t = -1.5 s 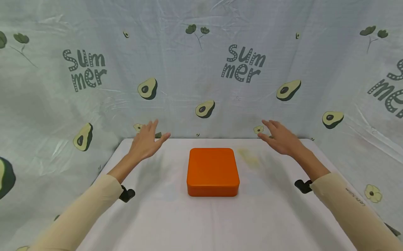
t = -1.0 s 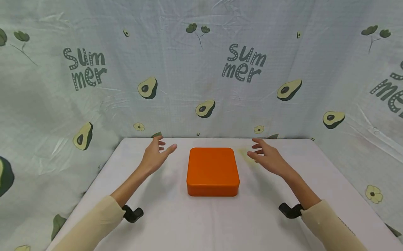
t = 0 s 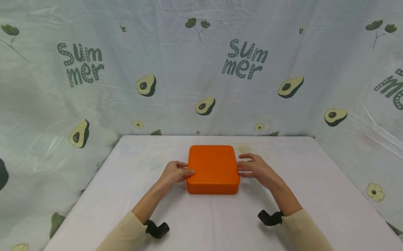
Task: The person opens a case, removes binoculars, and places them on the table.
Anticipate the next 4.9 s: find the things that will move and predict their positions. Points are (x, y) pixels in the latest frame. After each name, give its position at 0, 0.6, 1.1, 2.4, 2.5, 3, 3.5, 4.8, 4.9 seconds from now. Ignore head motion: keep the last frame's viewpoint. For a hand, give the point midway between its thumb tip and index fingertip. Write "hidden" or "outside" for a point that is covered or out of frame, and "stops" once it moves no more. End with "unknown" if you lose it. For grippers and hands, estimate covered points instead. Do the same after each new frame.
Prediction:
right hand: (236, 160) (234, 168) (234, 169) (232, 170) (232, 170) (232, 169) (232, 169) (232, 166) (233, 166)

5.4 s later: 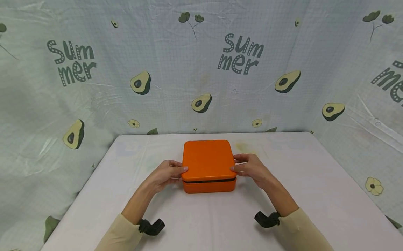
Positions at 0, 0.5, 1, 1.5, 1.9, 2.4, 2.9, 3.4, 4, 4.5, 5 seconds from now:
orange square lid: (208, 160) (207, 159) (206, 158) (204, 156) (201, 155) (198, 153) (188, 154) (175, 158) (156, 160) (143, 164) (139, 169)
left hand: (183, 167) (181, 166) (179, 165) (178, 164) (175, 162) (171, 160) (161, 162) (149, 167) (128, 169) (114, 174) (111, 177)
right hand: (229, 163) (227, 162) (227, 162) (226, 162) (223, 161) (220, 160) (210, 162) (197, 163) (178, 164) (163, 169) (156, 178)

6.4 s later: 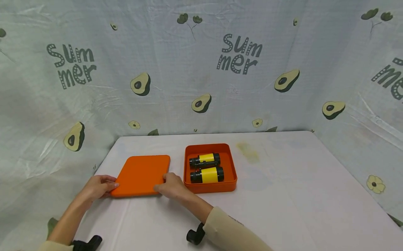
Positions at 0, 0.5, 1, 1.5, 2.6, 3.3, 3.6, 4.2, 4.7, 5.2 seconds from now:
left hand: (114, 182) (115, 183) (115, 184) (114, 179) (162, 160) (184, 155) (191, 155) (192, 161) (197, 161) (199, 162)
right hand: (157, 183) (157, 184) (157, 184) (153, 180) (194, 154) (212, 152) (212, 157) (211, 164) (211, 170) (211, 170)

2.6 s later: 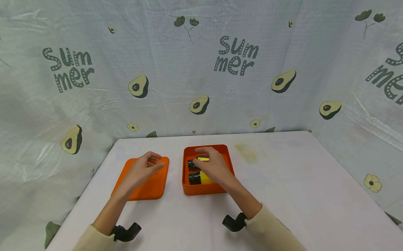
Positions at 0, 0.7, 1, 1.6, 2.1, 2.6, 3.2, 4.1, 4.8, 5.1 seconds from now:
yellow and black binoculars: (204, 170) (204, 170) (204, 170) (204, 170) (205, 169) (205, 169) (202, 161) (204, 157) stops
left hand: (161, 162) (182, 157) (189, 156) (190, 163) (195, 162) (197, 163) (190, 153) (186, 147) (188, 155) (191, 154)
right hand: (192, 155) (210, 153) (210, 158) (210, 165) (209, 171) (210, 171) (209, 162) (214, 154) (219, 150) (219, 149)

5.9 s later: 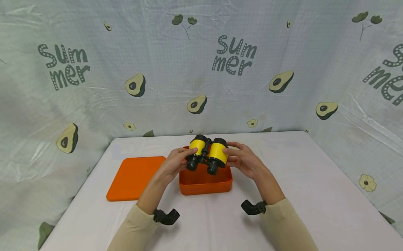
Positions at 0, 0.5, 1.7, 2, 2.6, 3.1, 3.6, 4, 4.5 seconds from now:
yellow and black binoculars: (207, 153) (209, 152) (230, 150) (236, 151) (250, 151) (260, 150) (267, 153) (266, 158) (265, 162)
left hand: (192, 151) (194, 150) (213, 148) (220, 150) (232, 152) (240, 151) (248, 154) (251, 160) (249, 166)
right hand: (222, 146) (223, 146) (244, 144) (250, 144) (264, 145) (273, 145) (280, 147) (277, 153) (277, 157)

